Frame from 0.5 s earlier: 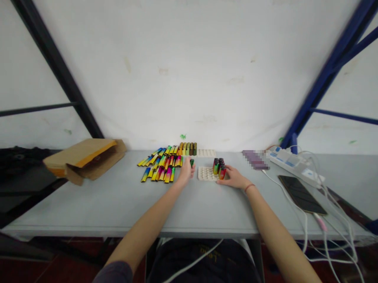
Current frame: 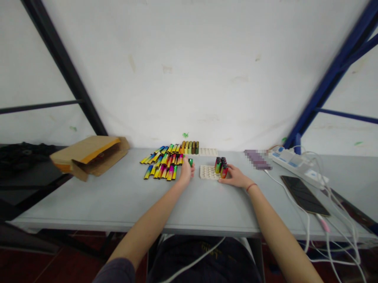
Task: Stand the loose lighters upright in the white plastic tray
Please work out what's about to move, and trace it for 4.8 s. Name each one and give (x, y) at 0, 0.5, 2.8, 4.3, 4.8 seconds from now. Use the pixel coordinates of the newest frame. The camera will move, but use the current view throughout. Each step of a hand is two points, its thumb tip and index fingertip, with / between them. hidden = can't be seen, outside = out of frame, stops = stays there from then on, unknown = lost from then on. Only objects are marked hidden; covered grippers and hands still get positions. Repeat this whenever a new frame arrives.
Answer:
green-gold lighter: (191, 163) (195, 162) (218, 168) stops
magenta-gold lighter: (170, 172) (170, 172) (168, 166) (190, 162) (189, 161)
left hand: (187, 156)/(192, 165) (194, 155)/(197, 161) (173, 163)/(171, 168) (186, 154)/(190, 162) (185, 156)/(188, 162)

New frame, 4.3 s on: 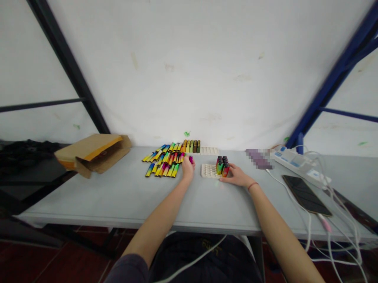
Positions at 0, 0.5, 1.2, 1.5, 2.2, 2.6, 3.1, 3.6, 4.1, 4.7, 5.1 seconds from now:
magenta-gold lighter: (191, 160) (190, 160) (217, 167) (218, 168) stops
green-gold lighter: (175, 170) (175, 170) (175, 170) (175, 170) (183, 168) (201, 161) (197, 165) (193, 165) stops
left hand: (188, 152)/(191, 161) (186, 154)/(190, 161) (221, 170)/(222, 167) (219, 171)/(220, 163) (183, 173)/(182, 171) (202, 162)/(201, 165) (196, 156)/(201, 160) (193, 156)/(196, 164) (194, 157)/(196, 161) stops

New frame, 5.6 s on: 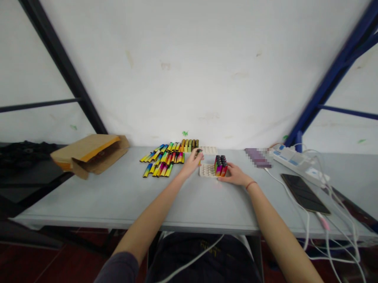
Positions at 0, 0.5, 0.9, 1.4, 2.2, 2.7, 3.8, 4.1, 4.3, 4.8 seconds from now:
green-gold lighter: (198, 154) (212, 158) stops
green-gold lighter: (169, 170) (169, 170) (169, 170) (169, 170) (169, 170) (178, 171) (190, 163) (189, 162) (187, 161) (192, 158)
left hand: (204, 153)/(202, 151) (214, 157)/(215, 154) (215, 159)/(216, 156) (215, 158)/(214, 155) (210, 164)/(211, 156) (179, 179)/(178, 178) (192, 154)/(194, 156) (185, 153)/(189, 156) (185, 152)/(189, 157) (194, 157)/(194, 158)

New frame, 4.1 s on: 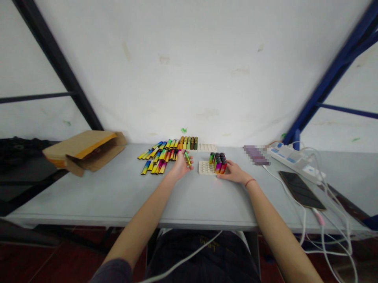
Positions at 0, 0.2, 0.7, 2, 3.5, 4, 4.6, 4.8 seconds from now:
green-gold lighter: (188, 160) (185, 159) (191, 156) (210, 159) stops
magenta-gold lighter: (163, 167) (163, 167) (163, 167) (163, 167) (166, 176) (182, 175) (179, 167) (179, 168)
magenta-gold lighter: (159, 166) (159, 166) (159, 166) (159, 166) (161, 174) (178, 173) (176, 168) (174, 166)
silver-gold lighter: (155, 167) (155, 167) (155, 167) (155, 167) (158, 172) (174, 171) stops
blue-gold lighter: (151, 165) (151, 165) (151, 165) (151, 165) (152, 169) (166, 170) hidden hidden
blue-gold lighter: (146, 167) (146, 167) (146, 167) (146, 167) (147, 172) (162, 172) hidden hidden
left hand: (184, 150)/(188, 153) (184, 150)/(187, 154) (192, 154)/(192, 156) (212, 159)/(213, 156) (163, 175)/(156, 168) (181, 175)/(177, 166) (182, 170)/(177, 160) (179, 164)/(174, 159)

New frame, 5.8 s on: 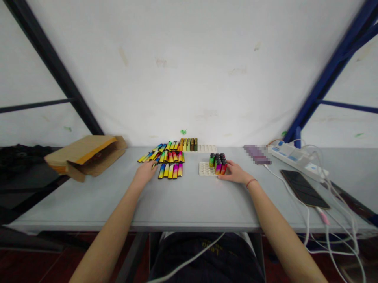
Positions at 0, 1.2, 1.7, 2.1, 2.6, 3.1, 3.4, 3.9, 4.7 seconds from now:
magenta-gold lighter: (180, 169) (192, 163) (190, 165) (188, 167) (189, 166) (189, 165) (189, 166) (209, 159) (213, 162)
left hand: (157, 166)/(157, 164) (190, 166)/(193, 163) unknown

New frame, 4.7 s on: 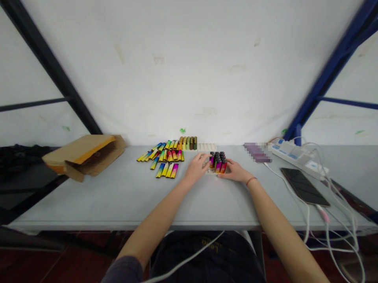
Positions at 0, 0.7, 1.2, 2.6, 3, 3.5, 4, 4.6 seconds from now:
magenta-gold lighter: (174, 171) (181, 167) (189, 160) (187, 159) (192, 158) (204, 162) (212, 165) (212, 164)
left hand: (209, 161)/(211, 157) (183, 170)/(181, 169) (194, 155)/(191, 157) (191, 157)/(190, 161) (195, 158)/(195, 156) (203, 161)/(203, 157) (211, 165)/(214, 160) (172, 167)/(173, 168)

